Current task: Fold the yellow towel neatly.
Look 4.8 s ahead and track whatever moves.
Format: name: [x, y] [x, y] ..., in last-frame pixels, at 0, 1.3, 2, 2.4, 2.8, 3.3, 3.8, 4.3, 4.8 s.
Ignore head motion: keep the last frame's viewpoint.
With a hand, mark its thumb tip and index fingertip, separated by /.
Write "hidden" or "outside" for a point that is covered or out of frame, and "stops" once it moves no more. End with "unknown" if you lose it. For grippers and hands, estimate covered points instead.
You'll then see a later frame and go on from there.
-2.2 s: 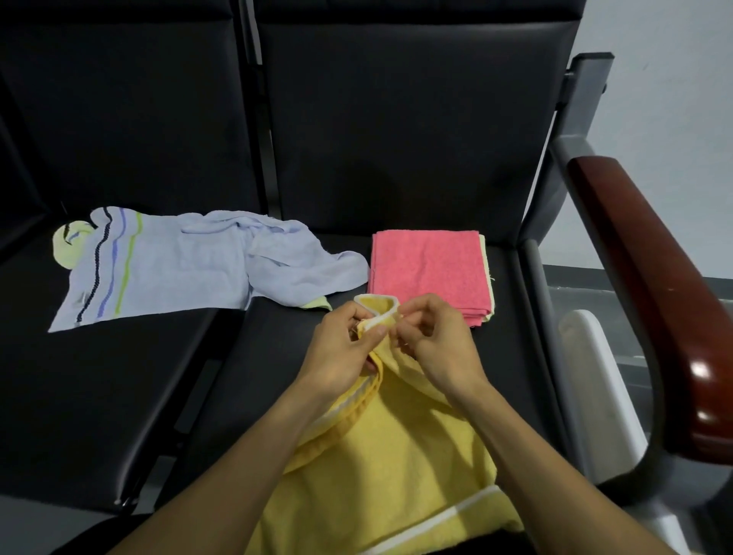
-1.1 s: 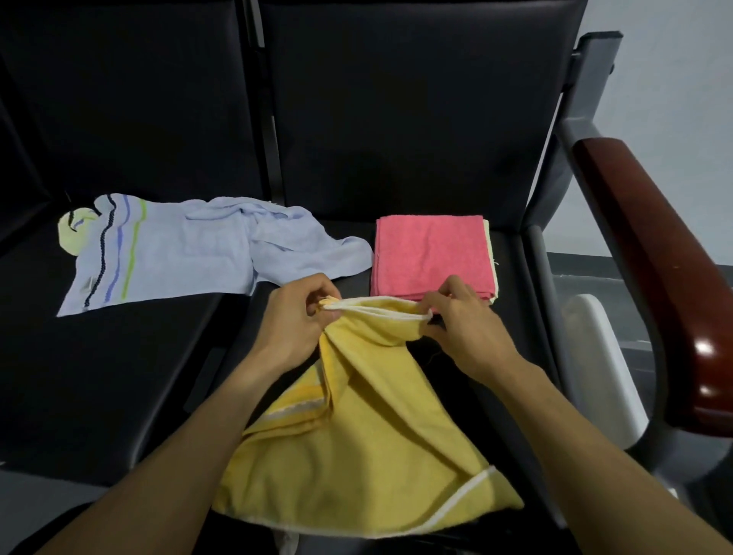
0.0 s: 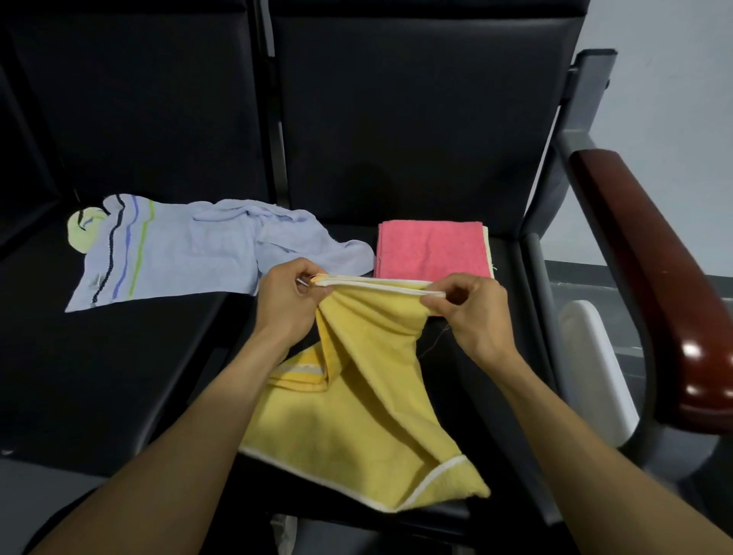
yellow towel with white trim: [364, 398] [394, 359] [410, 477] [399, 412] [398, 387] [388, 424] [392, 428] [382, 417] [392, 414]
left hand: [328, 286]/[328, 283] outside [321, 237]/[326, 243] [355, 269]/[356, 268] [375, 294]/[380, 294] [335, 386]/[350, 385] [341, 442]/[336, 422] [310, 404]/[300, 410] [394, 398]/[380, 352]
right hand: [424, 297]/[426, 296] outside [546, 243]/[543, 257] [471, 272]/[474, 283] [441, 286]/[442, 281] [381, 362]/[384, 349] [363, 405]/[372, 372] [358, 390]/[377, 363] [399, 381]/[395, 353]

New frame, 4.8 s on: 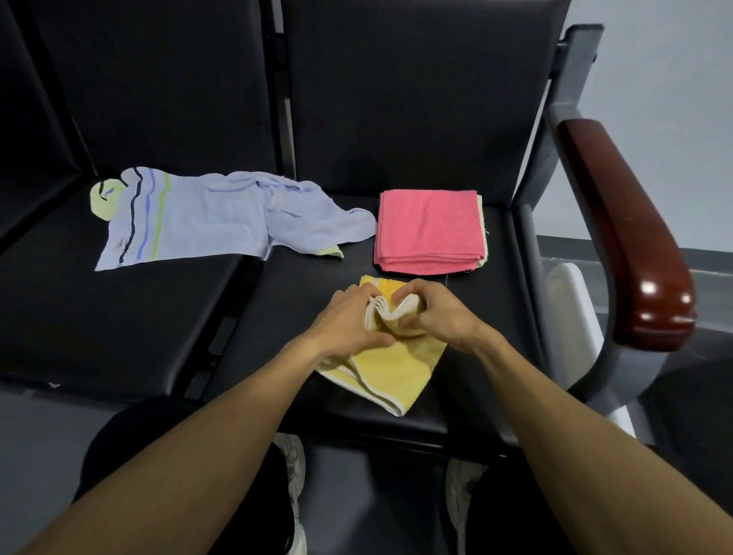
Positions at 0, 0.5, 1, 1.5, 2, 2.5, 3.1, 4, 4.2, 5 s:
yellow towel with white trim: [392, 352] [401, 324] [415, 245] [416, 343] [398, 367] [396, 349] [393, 358] [401, 342] [402, 340] [403, 355]
left hand: [393, 339]/[381, 302] [378, 262]/[374, 270] [354, 63]/[339, 75] [347, 101]/[334, 127] [368, 244]/[357, 263] [365, 242]/[373, 267] [370, 304]/[371, 294] [363, 334]/[380, 296] [378, 298]/[378, 274] [378, 318]/[358, 295]
right hand: [398, 324]/[395, 301] [468, 250]/[467, 261] [567, 41]/[571, 67] [575, 80]/[562, 107] [460, 240]/[465, 258] [444, 241]/[449, 269] [435, 314]/[428, 311] [437, 342]/[419, 298] [431, 301]/[433, 281] [443, 308]/[442, 292]

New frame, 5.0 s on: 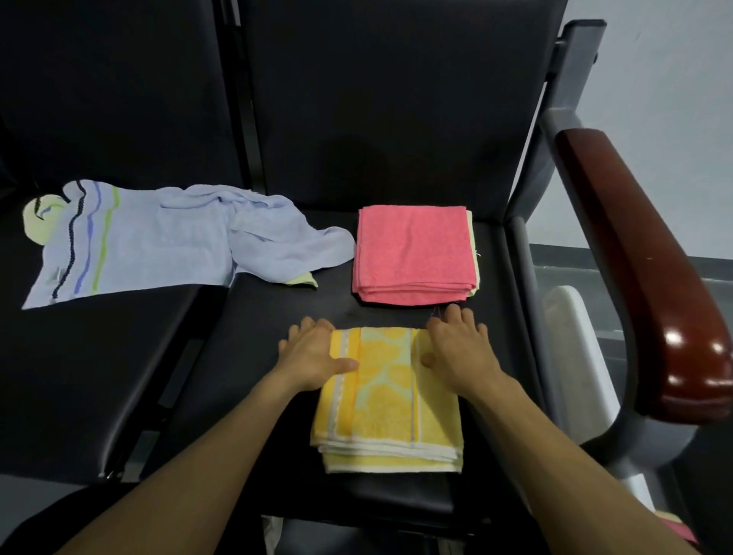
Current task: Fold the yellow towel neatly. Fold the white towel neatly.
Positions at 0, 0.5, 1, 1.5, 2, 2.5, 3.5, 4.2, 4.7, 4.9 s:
yellow towel with white trim: [387, 397] [378, 359] [391, 314] [412, 244] [419, 243] stops
bluish-white striped towel: [190, 237] [190, 237] [190, 237] [190, 237] [190, 237] [208, 238] [187, 241] [191, 250] [223, 270] [278, 259]
light green striped towel: [42, 219] [42, 219] [42, 219] [42, 219] [42, 219] [42, 219] [42, 219] [38, 215] [309, 328] [340, 333]
left hand: [357, 360]/[335, 330] [354, 340]/[333, 277] [349, 306]/[358, 283] [394, 252]/[384, 219] [349, 272]/[340, 240] [272, 279]/[271, 265] [224, 268]/[239, 278] [222, 240]/[210, 261] [252, 270]/[263, 281] [290, 268]/[295, 270]
right hand: [430, 347]/[430, 327] [431, 340]/[418, 306] [441, 299]/[421, 284] [435, 237]/[439, 222] [369, 253]/[360, 241] [328, 273]/[325, 262] [229, 288]/[254, 237] [286, 260]/[267, 260] [244, 274]/[280, 257] [300, 299]/[314, 295]

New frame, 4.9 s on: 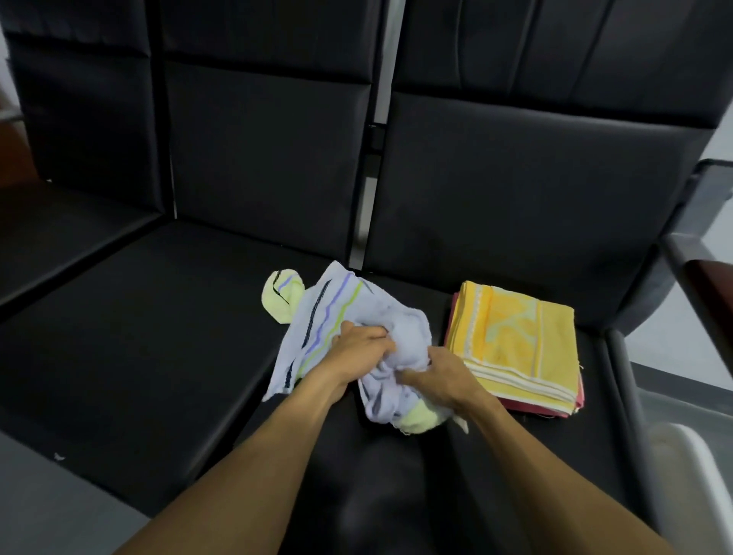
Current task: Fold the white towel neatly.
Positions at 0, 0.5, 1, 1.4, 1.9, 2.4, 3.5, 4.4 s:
bluish-white striped towel: [361, 320] [380, 321] [408, 316] [417, 325] [438, 356] [437, 349] [452, 352] [453, 360]
light green striped towel: [419, 417] [413, 400] [428, 386] [494, 485] stops
left hand: [395, 342]/[399, 346] [368, 351]/[362, 326] [395, 334]/[391, 327] [456, 386]/[439, 368] [532, 442]/[512, 434] [497, 398]/[485, 404] [469, 388]/[486, 405] [492, 406]/[485, 410]
right hand: [393, 373]/[404, 372] [406, 345]/[426, 342] [438, 334]/[446, 329] [479, 308]/[480, 326] [539, 405]/[550, 392] [543, 384]/[536, 395] [551, 387]/[567, 382] [566, 388]/[556, 407]

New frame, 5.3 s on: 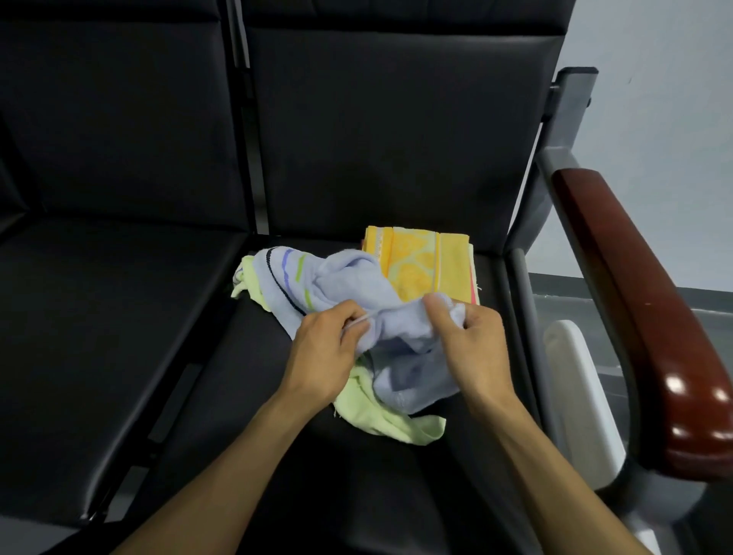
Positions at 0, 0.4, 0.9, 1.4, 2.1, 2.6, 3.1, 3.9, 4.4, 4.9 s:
bluish-white striped towel: [366, 309] [371, 310] [365, 320] [358, 312] [360, 307] [357, 318] [347, 326] [345, 330] [340, 327] [338, 325]
left hand: [363, 319]/[358, 334] [367, 322]/[369, 323] [354, 307]/[347, 323] [369, 313]/[362, 338] [373, 307]/[372, 338] [354, 312]/[352, 335] [301, 310]/[311, 324] [254, 303]/[262, 317] [233, 300]/[247, 291] [226, 299]/[235, 289]
right hand: [427, 299]/[442, 331] [415, 309]/[423, 334] [418, 310]/[416, 313] [396, 323]/[381, 308] [384, 316]/[390, 334] [387, 337]/[402, 353] [381, 333]/[431, 362] [433, 341]/[471, 366] [473, 349]/[479, 356] [473, 342]/[490, 343]

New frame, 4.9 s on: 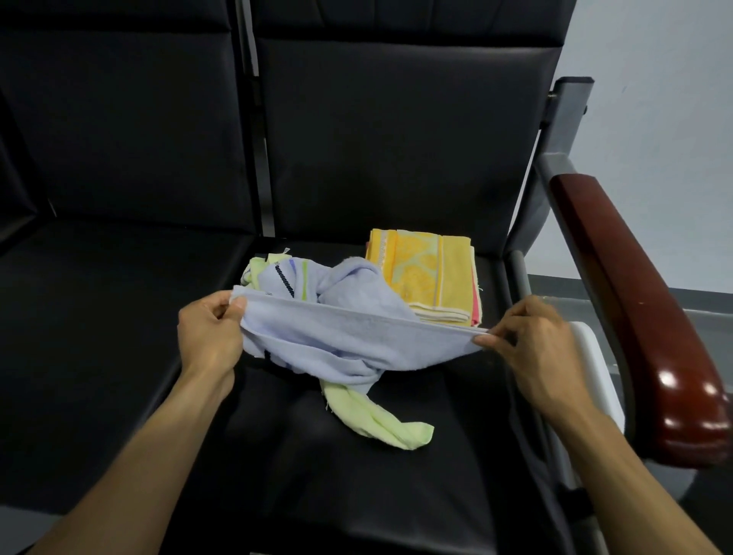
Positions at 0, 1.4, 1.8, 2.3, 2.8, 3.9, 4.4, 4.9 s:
bluish-white striped towel: [346, 324] [360, 326] [355, 321] [352, 316] [353, 313] [344, 334] [334, 332] [342, 334]
left hand: [238, 299]/[247, 289] [335, 309]/[329, 320] [373, 328]/[363, 339] [367, 319]/[367, 331] [371, 327]/[377, 330] [369, 360]/[357, 354] [346, 364]/[338, 364] [352, 380]/[344, 384]
right hand: [476, 340]/[491, 340] [430, 304]/[439, 322] [399, 314]/[402, 323] [378, 329]/[378, 331] [378, 331]/[379, 332] [394, 356]/[374, 353] [366, 360]/[346, 345] [391, 336]/[388, 330]

